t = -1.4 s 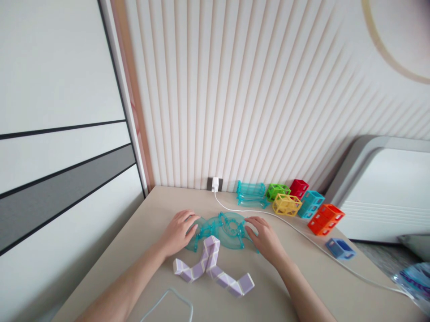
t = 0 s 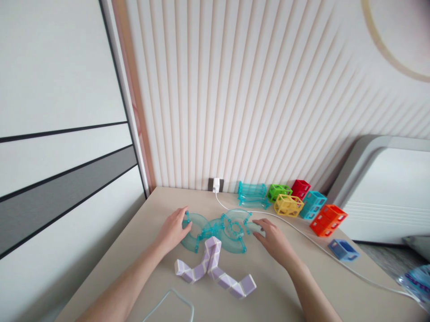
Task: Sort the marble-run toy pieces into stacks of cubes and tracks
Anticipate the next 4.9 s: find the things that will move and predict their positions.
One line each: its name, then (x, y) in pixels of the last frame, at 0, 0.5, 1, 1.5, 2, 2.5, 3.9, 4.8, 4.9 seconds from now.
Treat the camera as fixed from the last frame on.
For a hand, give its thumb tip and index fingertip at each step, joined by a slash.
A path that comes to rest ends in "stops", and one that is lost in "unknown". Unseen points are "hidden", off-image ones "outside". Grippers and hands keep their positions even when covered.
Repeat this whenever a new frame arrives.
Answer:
teal curved track piece: (198, 219) (199, 214) (198, 210) (195, 208) (191, 204) (194, 206) (201, 214) (194, 206) (194, 206)
teal curved track piece: (254, 226) (252, 223) (251, 224) (249, 226) (247, 226) (248, 226) (225, 214) stops
left hand: (188, 221)/(191, 209) (189, 217)/(191, 207) (189, 214)/(190, 204) (189, 213)/(186, 204) (186, 209)/(179, 201) (189, 212)/(182, 202) (197, 220)/(194, 209) (188, 209)/(181, 202) (188, 210)/(181, 203)
right hand: (256, 231)/(251, 223) (252, 228)/(249, 220) (247, 227)/(245, 219) (244, 231)/(240, 222) (244, 232)/(240, 223) (244, 230)/(241, 220) (204, 219)/(199, 208) (235, 218)/(234, 211) (235, 217)/(234, 209)

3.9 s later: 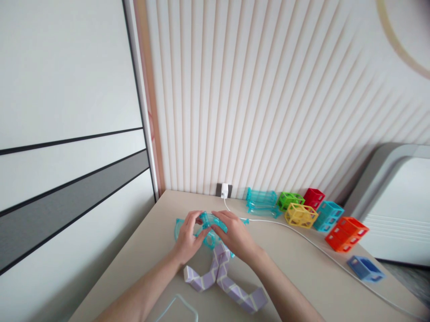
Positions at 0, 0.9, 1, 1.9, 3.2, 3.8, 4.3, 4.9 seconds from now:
teal curved track piece: (214, 221) (206, 212) (206, 212) (206, 212) (217, 222) (248, 207) (271, 217) (269, 224)
teal curved track piece: (235, 222) (235, 221) (235, 219) (238, 213) (223, 222) (253, 207) (275, 216) (273, 223)
left hand: (207, 226)/(203, 214) (197, 215)/(191, 207) (197, 215)/(191, 207) (198, 214)/(192, 207) (212, 226)/(205, 218) (243, 213)/(235, 203) (266, 223)/(260, 214) (262, 231)/(256, 220)
right hand: (214, 225)/(209, 214) (244, 226)/(243, 219) (245, 225)/(243, 217) (247, 218)/(249, 215) (229, 232)/(232, 224) (260, 218)/(261, 208) (284, 226)/(284, 220) (280, 231)/(280, 223)

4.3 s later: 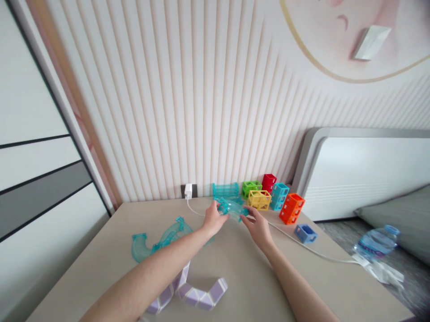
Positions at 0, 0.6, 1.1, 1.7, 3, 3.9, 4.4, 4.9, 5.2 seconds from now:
left hand: (228, 215)/(222, 208) (227, 223)/(221, 214) (225, 223)/(220, 215) (225, 223)/(221, 216) (226, 221)/(222, 206) (224, 222)/(220, 206) (227, 220)/(222, 204) (178, 202)/(180, 199) (151, 225)/(154, 221)

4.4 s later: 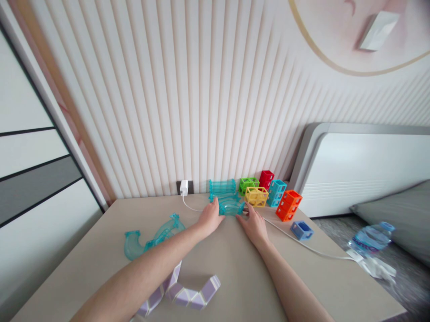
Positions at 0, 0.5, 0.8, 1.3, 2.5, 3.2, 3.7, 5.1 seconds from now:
teal square ring piece: hidden (164, 242) (164, 242) (164, 244) (154, 233) (149, 229) (154, 230) (259, 219)
teal square ring piece: hidden (196, 234) (196, 234) (197, 232) (195, 216) (157, 224) (158, 227) (260, 216)
left hand: (223, 216)/(219, 201) (172, 199)/(174, 196) (143, 222)/(147, 218) (151, 249)/(166, 242) (152, 229)/(153, 236) (146, 234)/(151, 232) (150, 240)/(155, 235) (150, 238)/(158, 237)
right hand: (239, 214)/(243, 202) (239, 214)/(244, 203) (238, 217)/(239, 209) (195, 231)/(192, 229) (192, 226)/(198, 225) (156, 240)/(160, 212) (157, 242)/(161, 215) (258, 221)/(262, 209)

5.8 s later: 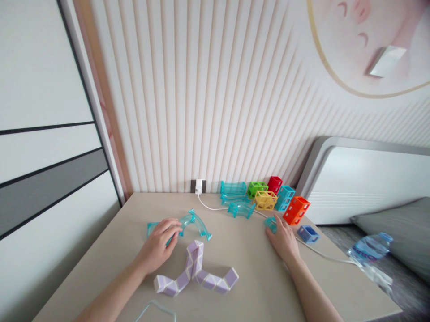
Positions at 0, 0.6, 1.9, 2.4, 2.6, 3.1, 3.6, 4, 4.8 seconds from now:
teal curved track piece: (184, 220) (184, 220) (183, 221) (186, 223) (187, 223) (184, 226) (190, 228) (190, 222) (179, 218)
teal curved track piece: (202, 224) (202, 224) (201, 226) (202, 227) (203, 225) (206, 219) (209, 214) (203, 219) (205, 222)
left hand: (177, 233)/(182, 233) (176, 233)/(182, 233) (174, 235)/(180, 232) (173, 232)/(181, 232) (171, 232)/(180, 230) (169, 225)/(172, 225) (175, 228)/(182, 222) (176, 226)/(182, 222) (172, 225)/(174, 220)
right hand: (270, 227)/(274, 215) (275, 220)/(281, 211) (207, 233)/(204, 226) (202, 235)/(201, 237) (208, 232)/(205, 236) (219, 217)/(211, 218) (215, 224)/(211, 215) (209, 227)/(205, 218) (207, 229)/(207, 223)

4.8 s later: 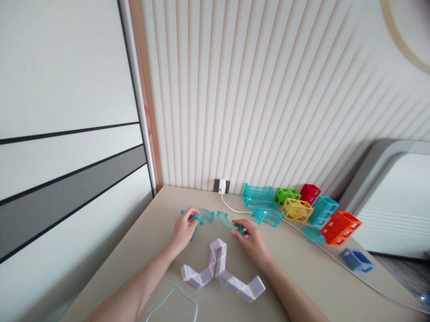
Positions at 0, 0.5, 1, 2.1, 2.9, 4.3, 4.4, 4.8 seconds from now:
teal curved track piece: (204, 215) (204, 211) (212, 212) (217, 221) (216, 228) (219, 218) stops
teal curved track piece: (228, 223) (233, 219) (224, 215) (220, 224) (221, 228) (223, 220) stops
left hand: (197, 220)/(199, 216) (207, 222)/(206, 221) (216, 231)/(215, 224) (216, 232)/(215, 225) (200, 223)/(207, 219) (215, 222)/(207, 212) stops
right hand: (231, 230)/(231, 224) (242, 218)/(238, 221) (229, 232)/(228, 214) (223, 239)/(214, 226) (231, 243)/(226, 215) (226, 230)/(228, 214) stops

